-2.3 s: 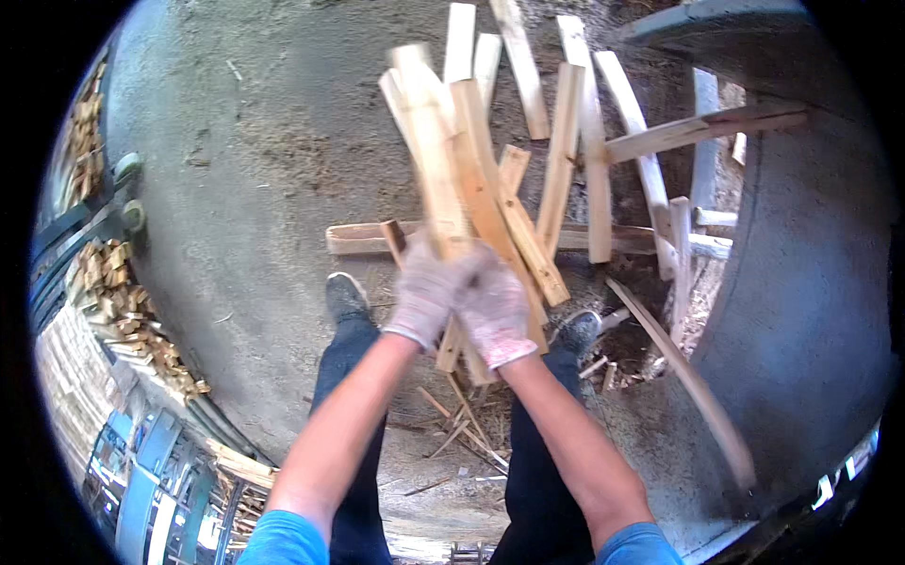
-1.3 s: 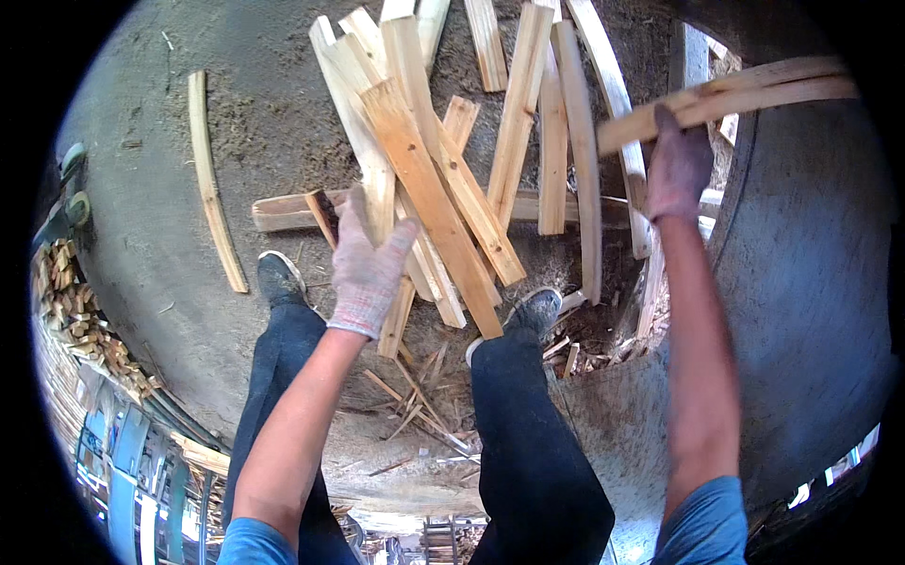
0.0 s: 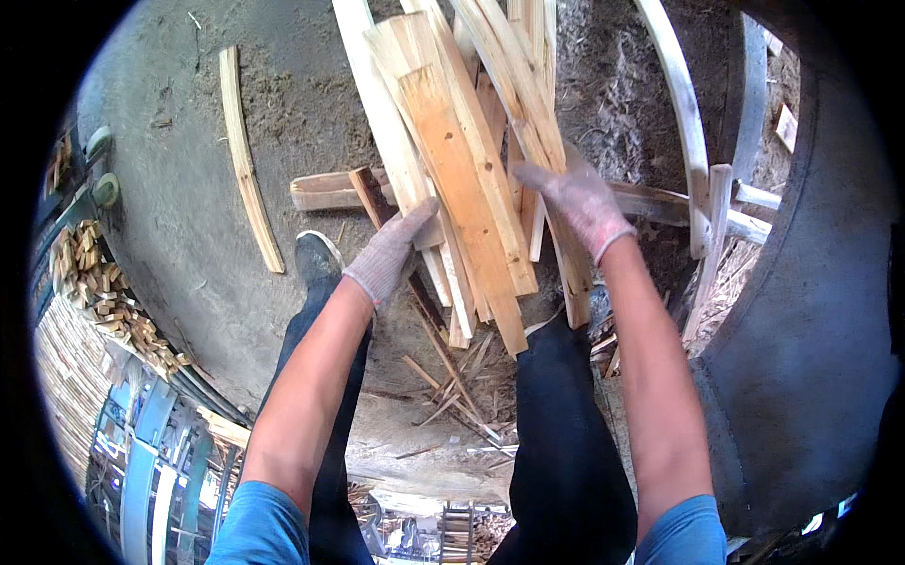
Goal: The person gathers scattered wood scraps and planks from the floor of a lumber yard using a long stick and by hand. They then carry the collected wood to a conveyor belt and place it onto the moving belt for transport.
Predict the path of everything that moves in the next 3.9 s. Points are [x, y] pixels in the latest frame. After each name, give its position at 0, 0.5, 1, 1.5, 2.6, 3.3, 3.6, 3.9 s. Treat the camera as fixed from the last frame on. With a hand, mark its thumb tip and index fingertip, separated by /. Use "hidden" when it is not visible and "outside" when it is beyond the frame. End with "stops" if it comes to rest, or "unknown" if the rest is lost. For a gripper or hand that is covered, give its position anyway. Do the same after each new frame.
large bundle of wooden slats: [464, 162] [438, 185] [378, 299] [199, 468] [212, 507] [203, 483] [166, 448] [171, 380]
left hand: [432, 203]/[446, 202] [433, 240]/[445, 237] [399, 296]/[424, 286] [272, 334]/[342, 315] [319, 531]/[352, 462] [249, 503]/[260, 479] [195, 445]/[204, 426] [209, 370]/[216, 363]
right hand: [514, 167]/[544, 148] [462, 253]/[494, 209] [478, 289]/[461, 267] [352, 235]/[371, 264] [357, 503]/[383, 448] [234, 475]/[251, 457] [174, 426]/[184, 414] [212, 395]/[189, 378]

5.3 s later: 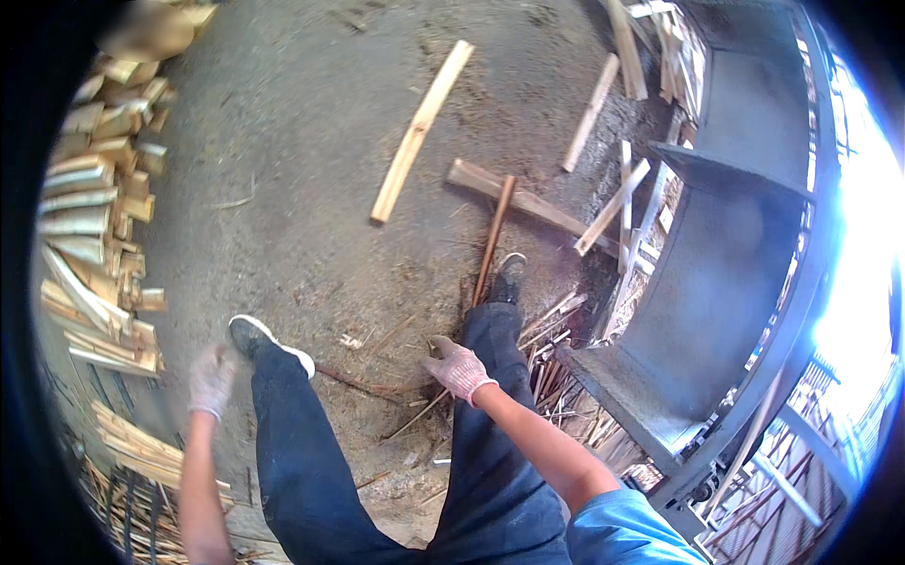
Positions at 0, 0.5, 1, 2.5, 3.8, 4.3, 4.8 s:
small bundle of wooden slats: [617, 206] [617, 206] [617, 206] [580, 200] [567, 232] [531, 290] [234, 334]
left hand: [227, 363]/[220, 347] [467, 404]/[451, 392] [535, 350]/[516, 332] [574, 219]/[561, 199] [605, 241]/[583, 233] [579, 357]/[554, 343] [319, 459]/[315, 428]
right hand: [420, 359]/[434, 340] [559, 311]/[563, 305] [609, 316]/[609, 308] [594, 205]/[584, 208] [601, 228]/[575, 234] [572, 303]/[546, 303] [262, 385]/[211, 405]

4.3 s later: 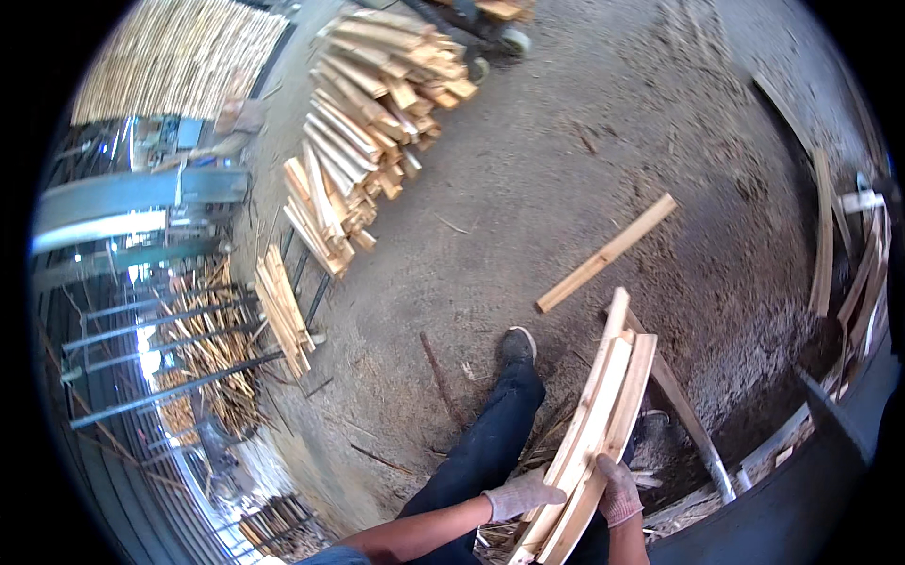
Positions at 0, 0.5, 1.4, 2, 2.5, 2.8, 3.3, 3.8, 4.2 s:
small bundle of wooden slats: [594, 431] [391, 298] [335, 173] hidden hidden hidden hidden hidden hidden
left hand: [567, 496]/[570, 478] [365, 374]/[382, 368] [401, 441]/[404, 435] [363, 240]/[373, 217] [406, 52]/[402, 58] outside outside unknown
right hand: [602, 458]/[592, 447] [377, 324]/[348, 309] [651, 563]/[659, 554] [589, 425]/[591, 430] [763, 264]/[741, 290] [669, 309]/[650, 326] [664, 200]/[618, 224] unknown

